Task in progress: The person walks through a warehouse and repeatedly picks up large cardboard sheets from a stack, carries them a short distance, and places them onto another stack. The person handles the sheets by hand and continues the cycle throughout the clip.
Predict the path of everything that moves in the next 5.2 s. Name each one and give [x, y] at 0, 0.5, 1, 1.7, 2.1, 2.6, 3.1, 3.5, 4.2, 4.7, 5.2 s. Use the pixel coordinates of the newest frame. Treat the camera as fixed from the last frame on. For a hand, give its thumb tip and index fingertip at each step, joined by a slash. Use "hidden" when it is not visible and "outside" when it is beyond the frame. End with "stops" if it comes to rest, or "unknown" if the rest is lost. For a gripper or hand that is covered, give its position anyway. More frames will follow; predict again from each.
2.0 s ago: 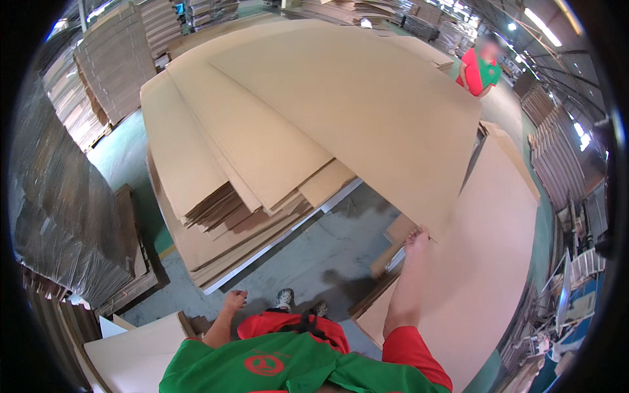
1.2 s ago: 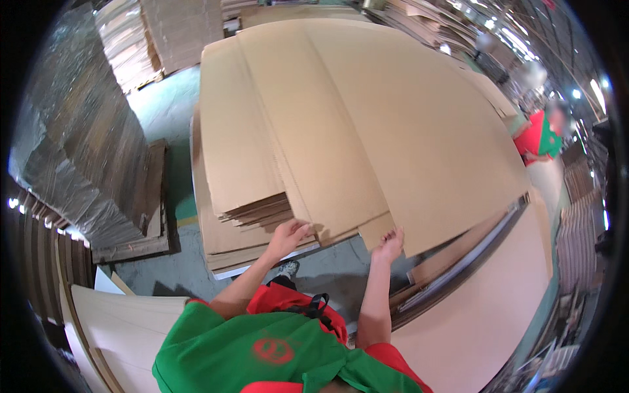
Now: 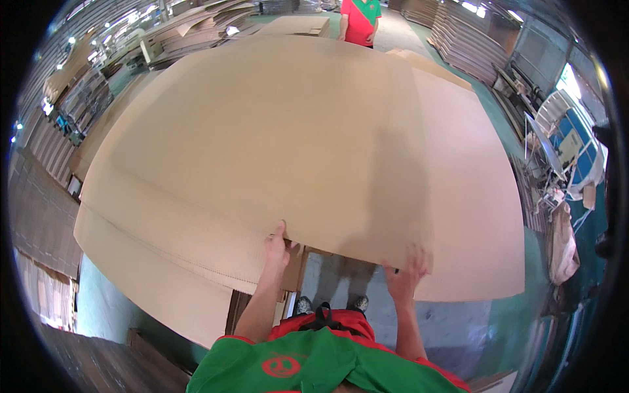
large tan cardboard sheet: [285, 138] [335, 118] [397, 134] [453, 140] [455, 143] [450, 130] stops
bundle of corrugated cardboard sheets: [167, 221] [167, 221] [167, 221] [167, 221] [167, 221] [167, 221] [167, 221] [167, 221] [206, 206] [229, 184] [234, 155]
left hand: [283, 221]/[288, 223] [353, 192]/[360, 195] [450, 215]/[452, 216] [470, 207]/[469, 200] [396, 208]/[381, 200] [376, 290]/[362, 293] [384, 279]/[373, 278] [247, 273]/[230, 277] [231, 295]/[245, 284] [203, 280]/[216, 275] [239, 231]/[244, 234]
right hand: [386, 264]/[411, 245] [433, 232]/[442, 213] [378, 261]/[386, 237] [497, 210]/[494, 212] [498, 206]/[496, 206] [420, 270]/[418, 271] [418, 271]/[416, 269] [369, 247]/[367, 246] [289, 273]/[290, 277] [266, 265]/[273, 277] [293, 208]/[293, 212]

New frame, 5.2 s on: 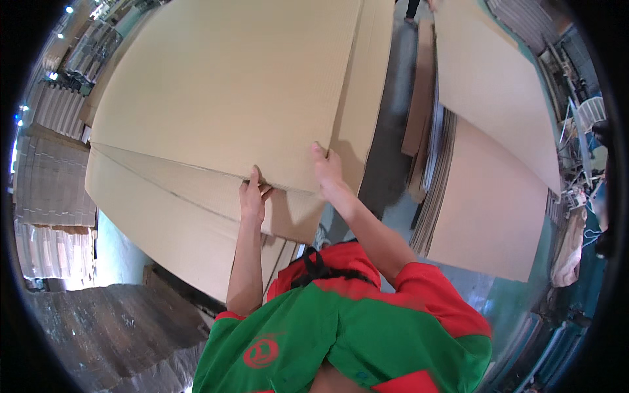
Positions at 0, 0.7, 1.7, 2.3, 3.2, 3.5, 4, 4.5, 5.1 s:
bundle of corrugated cardboard sheets: [241, 84] [255, 60] [260, 59] [255, 55] [313, 45] [316, 47] [304, 56] [300, 60] [297, 56]
left hand: [248, 172]/[255, 173] [229, 168]/[237, 180] [236, 162]/[221, 177] [239, 150]/[224, 162] [223, 150]/[231, 155] [216, 159]/[224, 160] [208, 173]/[218, 174] [207, 176]/[216, 175] [213, 175]/[219, 172]
right hand: [314, 146]/[314, 150] [346, 177]/[348, 183] [349, 172]/[352, 185] [347, 163]/[346, 164] [444, 171]/[433, 175] [445, 169]/[437, 170] [441, 178]/[436, 186] [441, 183]/[429, 191] [442, 175]/[432, 185]

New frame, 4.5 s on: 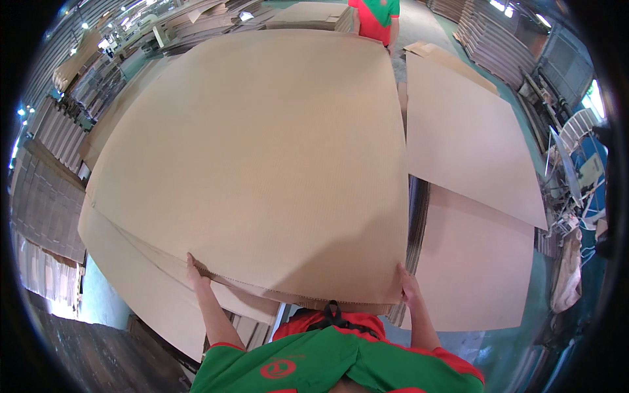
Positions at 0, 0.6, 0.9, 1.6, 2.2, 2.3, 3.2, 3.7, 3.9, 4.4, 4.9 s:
bundle of corrugated cardboard sheets: [265, 152] [263, 148] [262, 150] [246, 155] [263, 146] [264, 145] [266, 143] [267, 131] [269, 133] [292, 113] [317, 122]
left hand: [185, 254]/[194, 254] [190, 255]/[195, 252] [187, 255]/[194, 250] [189, 254]/[193, 248] [187, 253]/[192, 247] [187, 253]/[192, 248] [187, 254]/[193, 248] [186, 254]/[191, 248] [187, 253]/[191, 248] [183, 243]/[190, 244] [228, 232]/[235, 228]
right hand: [401, 265]/[392, 272] [402, 258]/[395, 267] [406, 256]/[405, 270] [425, 246]/[418, 263] [418, 252]/[414, 266] [418, 257]/[413, 271] [426, 259]/[417, 273] [416, 261]/[418, 262] [418, 259]/[424, 258] [429, 250]/[430, 251] [436, 237]/[432, 240]

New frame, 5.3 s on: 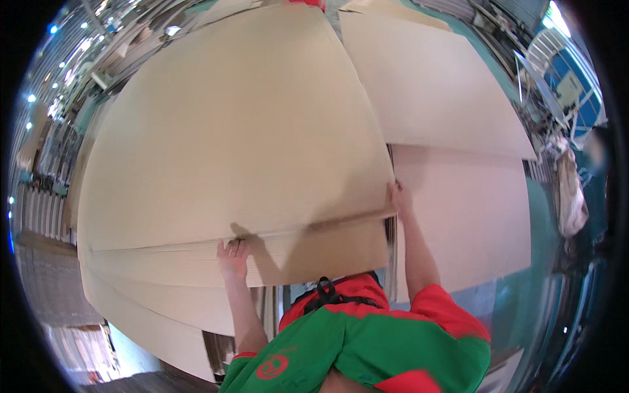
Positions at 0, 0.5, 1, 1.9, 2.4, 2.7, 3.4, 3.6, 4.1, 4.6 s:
bundle of corrugated cardboard sheets: [236, 123] [259, 104] [270, 93] [264, 93] [277, 92] [266, 95] [247, 111] [269, 97] [353, 38] [385, 26]
left hand: [218, 241]/[232, 242] [210, 250]/[217, 249] [227, 218]/[231, 220] [232, 219]/[237, 224] [237, 229]/[241, 245] [205, 228]/[220, 232] [207, 189]/[210, 185] [222, 177]/[223, 172] [247, 57]/[222, 64] unknown
right hand: [390, 182]/[394, 179] [383, 186]/[387, 185] [393, 177]/[392, 187] [388, 179]/[388, 189] [400, 183]/[400, 196] [406, 173]/[405, 186] [461, 143]/[460, 147] [462, 147]/[457, 148] [419, 170]/[412, 175] [402, 164]/[392, 165]

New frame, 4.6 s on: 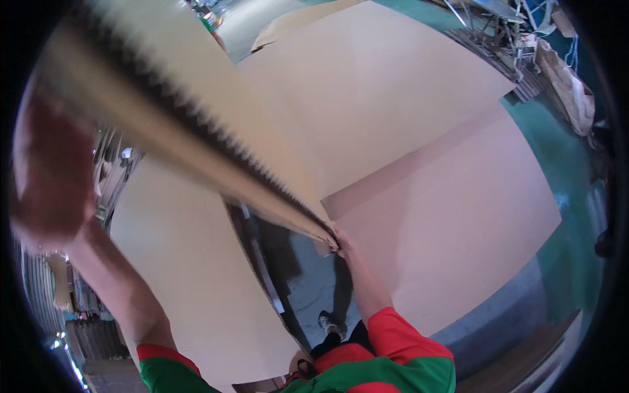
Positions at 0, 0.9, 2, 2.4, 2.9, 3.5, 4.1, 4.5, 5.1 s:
bundle of corrugated cardboard sheets: [211, 103] [349, 126] [327, 109] [326, 97] stops
large tan cardboard sheet: [187, 260] [187, 260] [187, 260] [194, 266] [194, 280] [188, 281] [199, 300] [191, 326] [182, 320]
right hand: [332, 221]/[322, 227] [293, 220]/[279, 220] [350, 182]/[348, 190] [316, 275]/[316, 285] [280, 321]/[284, 312] [291, 291]/[298, 281] [277, 345]/[283, 337] [255, 382]/[258, 380] [251, 389]/[263, 387]

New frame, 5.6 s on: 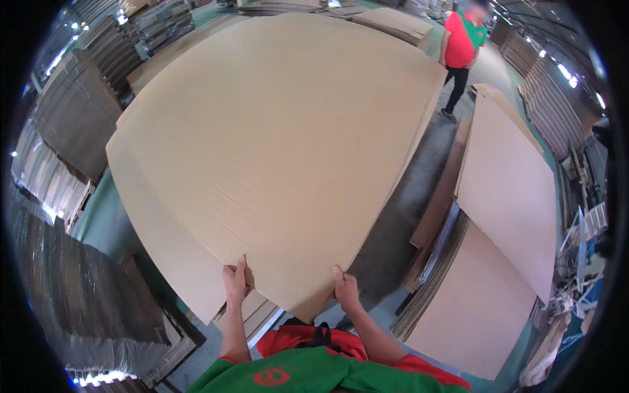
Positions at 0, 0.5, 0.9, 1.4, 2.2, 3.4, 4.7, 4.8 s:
large tan cardboard sheet: [290, 142] [295, 133] [293, 126] [305, 136] [392, 149] [429, 113] [434, 120] [441, 117]
left hand: [244, 258]/[243, 269] [240, 242]/[241, 255] [243, 242]/[243, 257] [208, 223]/[221, 220] [298, 233]/[299, 226] [414, 215]/[405, 211] [380, 130]/[382, 130] [435, 145]/[431, 141]
right hand: [338, 269]/[334, 285] [328, 258]/[326, 275] [328, 258]/[327, 276] [404, 263]/[396, 271] [502, 265]/[498, 272] [465, 249]/[470, 240] [465, 265]/[458, 264] [468, 266]/[461, 265]

